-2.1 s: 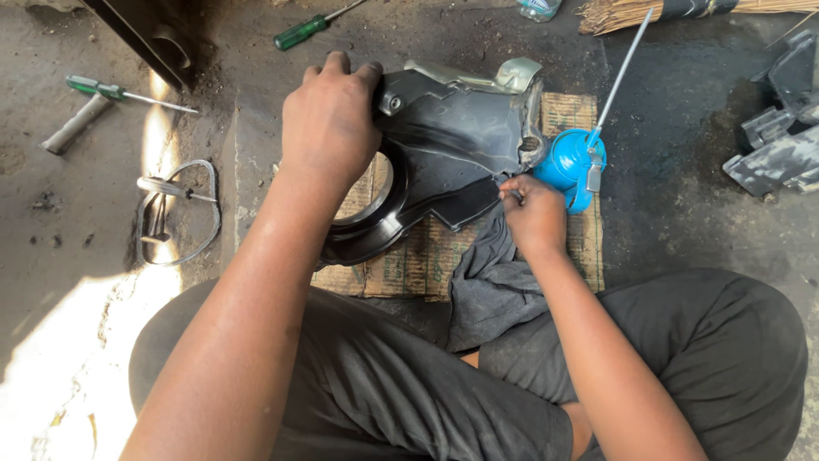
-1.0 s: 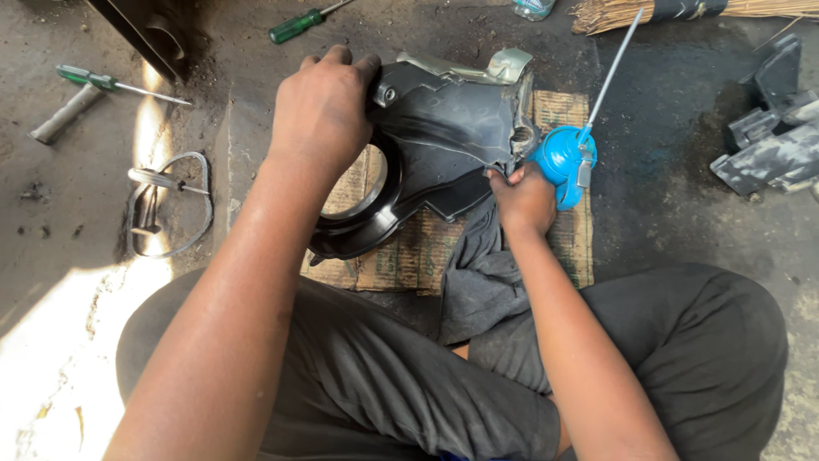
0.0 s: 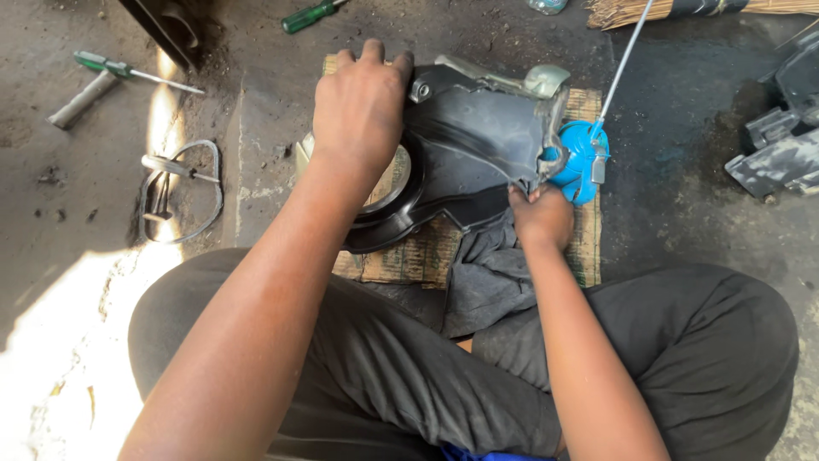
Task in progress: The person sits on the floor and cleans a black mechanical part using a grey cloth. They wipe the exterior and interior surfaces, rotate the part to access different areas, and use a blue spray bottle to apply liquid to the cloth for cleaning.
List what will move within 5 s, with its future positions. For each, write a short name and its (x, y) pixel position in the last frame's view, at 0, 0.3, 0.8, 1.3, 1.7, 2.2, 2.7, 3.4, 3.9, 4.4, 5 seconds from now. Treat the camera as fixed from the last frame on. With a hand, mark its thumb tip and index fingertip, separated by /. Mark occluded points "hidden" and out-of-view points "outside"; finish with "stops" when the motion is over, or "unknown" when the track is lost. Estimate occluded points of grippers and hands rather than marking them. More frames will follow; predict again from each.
black engine cover housing: (442, 147) (443, 145) (439, 149) (439, 143) (419, 143) (418, 135) (426, 107) (496, 72) (478, 82) (468, 74) (420, 95)
grey cloth: (489, 278) (496, 276) (488, 278) (485, 279) (492, 281) (486, 281) (498, 288) (499, 277) (522, 265) (524, 263) (524, 270)
left hand: (383, 90)/(399, 65) (379, 95)/(402, 58) (382, 89)/(401, 64) (379, 95)/(393, 50) (349, 114)/(327, 88) (339, 78)/(313, 68) (356, 20)/outside (394, 71)/outside (380, 72)/outside (375, 70)/outside (319, 47)/outside
right hand: (510, 190)/(531, 206) (517, 195)/(540, 215) (515, 203)/(533, 220) (508, 201)/(517, 197) (518, 191)/(526, 190) (507, 190)/(509, 187) (454, 218)/(453, 204) (462, 197)/(458, 171) (446, 200)/(446, 167) (436, 206)/(430, 171) (445, 204)/(432, 182)

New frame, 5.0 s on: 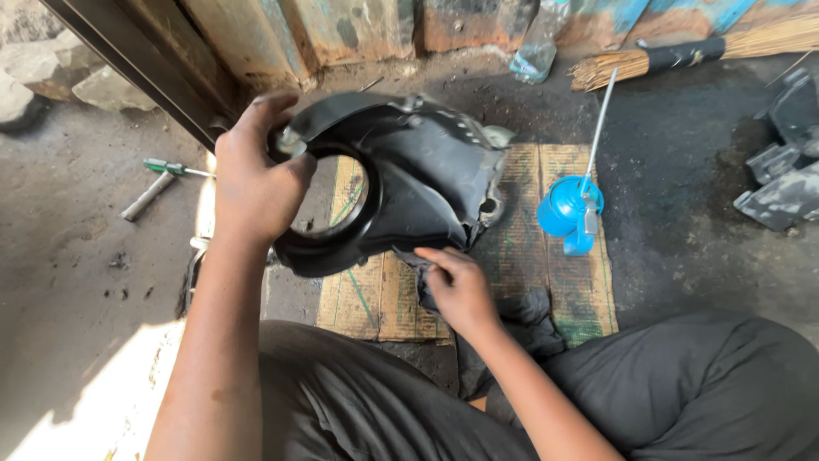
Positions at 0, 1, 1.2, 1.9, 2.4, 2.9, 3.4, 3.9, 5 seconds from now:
black engine cover housing: (388, 182) (377, 190) (399, 167) (437, 165) (425, 169) (394, 221) (396, 221) (405, 223) (406, 224)
grey cloth: (518, 327) (468, 295) (468, 292) (531, 319) (535, 317) (532, 313) (511, 306) (511, 310) (507, 312)
left hand: (299, 156)/(289, 95) (429, 103)/outside (516, 109)/outside (655, 157)/(634, 86) (372, 144)/(385, 53) (354, 167)/(338, 129) (377, 160)/(358, 111) (380, 166)/(373, 108) (376, 168)/(374, 111)
right hand: (435, 268)/(423, 248) (474, 234)/(478, 225) (475, 235)/(473, 224) (443, 261)/(443, 244) (446, 267)/(431, 236) (443, 242)/(437, 231) (436, 225)/(431, 214) (453, 194)/(450, 181) (436, 243)/(428, 208)

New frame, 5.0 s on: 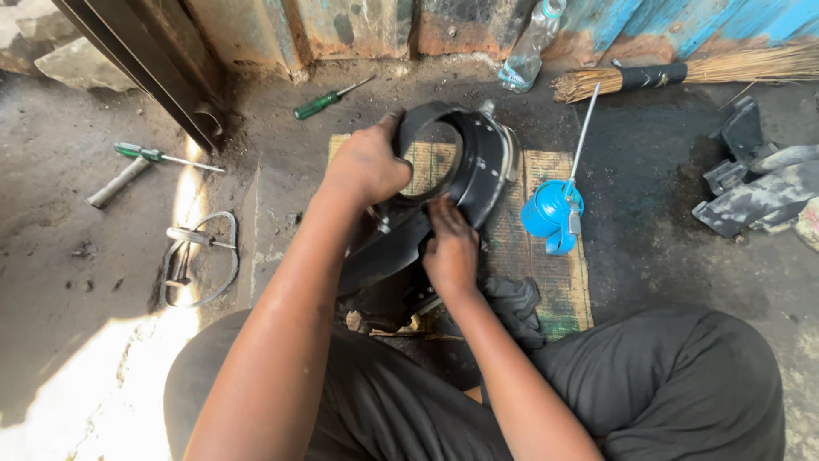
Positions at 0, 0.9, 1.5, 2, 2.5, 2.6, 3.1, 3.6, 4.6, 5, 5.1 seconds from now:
grey cloth: (509, 307) (511, 318) (502, 307) (504, 304) (508, 305) (505, 305) (513, 308) (513, 307) (483, 267) (470, 294) (464, 302)
right hand: (442, 241)/(435, 208) (438, 284)/(430, 267) (434, 246)/(438, 202) (442, 245)/(444, 208) (447, 248)/(440, 211) (441, 254)/(433, 215) (450, 258)/(433, 224) (447, 256)/(427, 210) (496, 221)/(498, 197) (455, 226)/(459, 208) (446, 229)/(451, 209)

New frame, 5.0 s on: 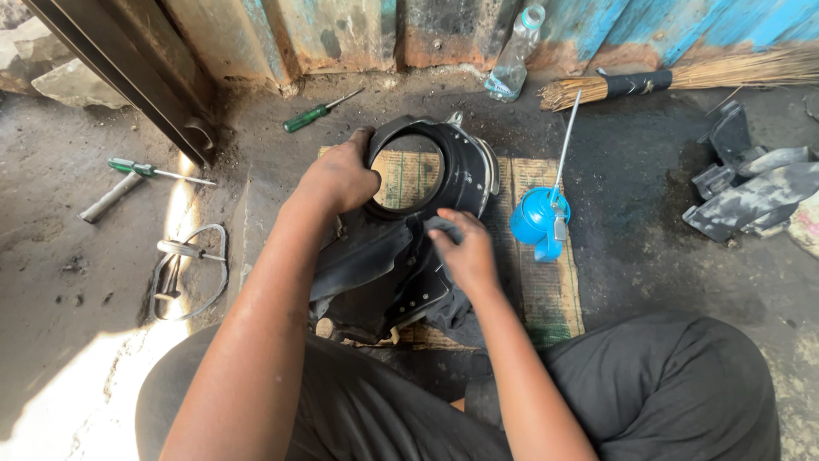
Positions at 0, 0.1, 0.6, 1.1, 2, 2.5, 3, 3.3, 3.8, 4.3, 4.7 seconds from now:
black engine cover housing: (397, 230) (394, 232) (399, 227) (404, 217) (411, 214) (410, 218) (409, 217) (410, 212) (412, 218) (411, 222) (409, 224)
grey cloth: (454, 297) (448, 306) (485, 296) (484, 296) (484, 291) (486, 295) (487, 292) (484, 290) (484, 295) (475, 300) (473, 298)
left hand: (366, 176)/(367, 127) (367, 177)/(367, 127) (374, 179)/(375, 128) (387, 176)/(389, 126) (389, 182)/(400, 125) (386, 181)/(393, 123) (392, 180)/(395, 125) (392, 182)/(402, 126) (387, 185)/(396, 131) (389, 189)/(398, 129) (392, 193)/(401, 135)
right hand: (438, 230)/(441, 213) (429, 233)/(434, 213) (420, 218)/(423, 218) (421, 220)/(425, 223) (424, 214)/(426, 218) (416, 223)/(417, 227) (417, 216)/(421, 224) (409, 227)/(413, 231) (407, 232)/(409, 242) (395, 258)/(401, 274) (400, 253)/(403, 277)

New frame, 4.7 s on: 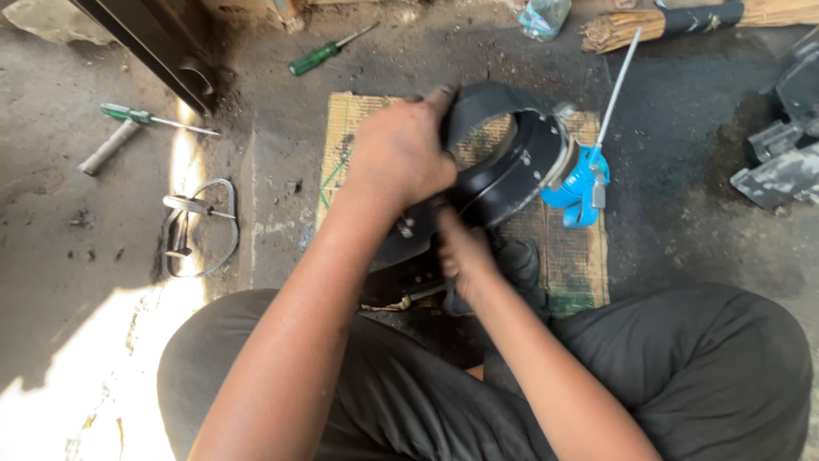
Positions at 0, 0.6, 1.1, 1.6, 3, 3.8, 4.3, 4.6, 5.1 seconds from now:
black engine cover housing: (454, 195) (454, 196) (459, 195) (455, 197) (456, 208) (449, 189) (439, 156) (463, 157) (465, 172)
grey cloth: (514, 271) (511, 272) (513, 273) (513, 271) (515, 278) (510, 272) (509, 237) (511, 244) (475, 255)
left hand: (436, 158)/(448, 84) (438, 157)/(451, 85) (439, 159)/(451, 87) (436, 153)/(446, 83) (441, 167)/(432, 84) (431, 139)/(420, 79) (432, 104)/(405, 44) (460, 102)/(436, 57) (463, 113)/(437, 78)
right hand: (435, 219)/(437, 245) (433, 220)/(429, 245) (435, 215)/(434, 239) (421, 224)/(433, 238) (424, 230)/(424, 246) (437, 240)/(431, 262) (539, 197)/(530, 173) (548, 193)/(542, 186) (472, 240)/(466, 238)

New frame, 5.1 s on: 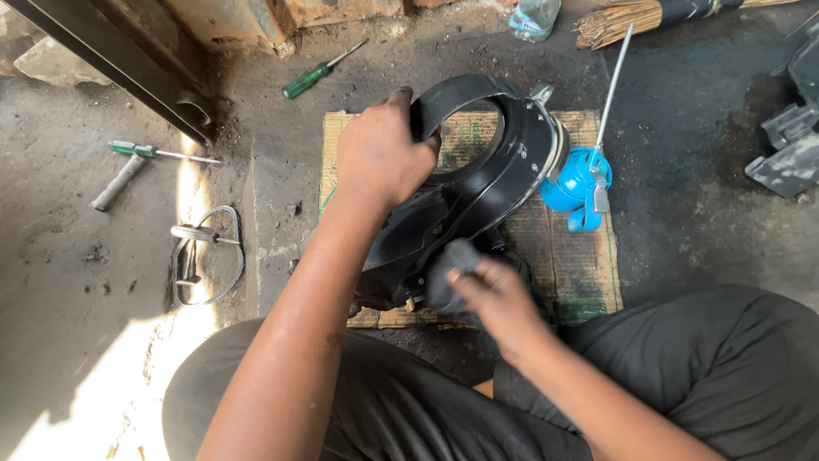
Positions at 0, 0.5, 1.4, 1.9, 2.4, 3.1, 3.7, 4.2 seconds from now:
black engine cover housing: (442, 199) (439, 200) (435, 196) (438, 200) (436, 195) (421, 19) (357, 24) (331, 111)
grey cloth: (467, 275) (505, 284) (501, 283) (509, 283) (510, 289) (472, 294) stops
blue oil can with long spout: (577, 184) (577, 184) (577, 184) (577, 184) (577, 184) (577, 184) (584, 184) (513, 216)
left hand: (434, 140)/(406, 107) (436, 148)/(406, 115) (437, 151)/(404, 117) (441, 156)/(406, 117) (434, 135)/(403, 93) outside (200, 33)/(224, 22) (262, 60)/(219, 38)
right hand: (455, 267)/(450, 264) (423, 259)/(420, 252) (415, 255)/(418, 254) (430, 239)/(439, 214) (435, 289)/(432, 289) (640, 179)/(612, 191) (629, 171)/(608, 202) (577, 205)/(576, 239)

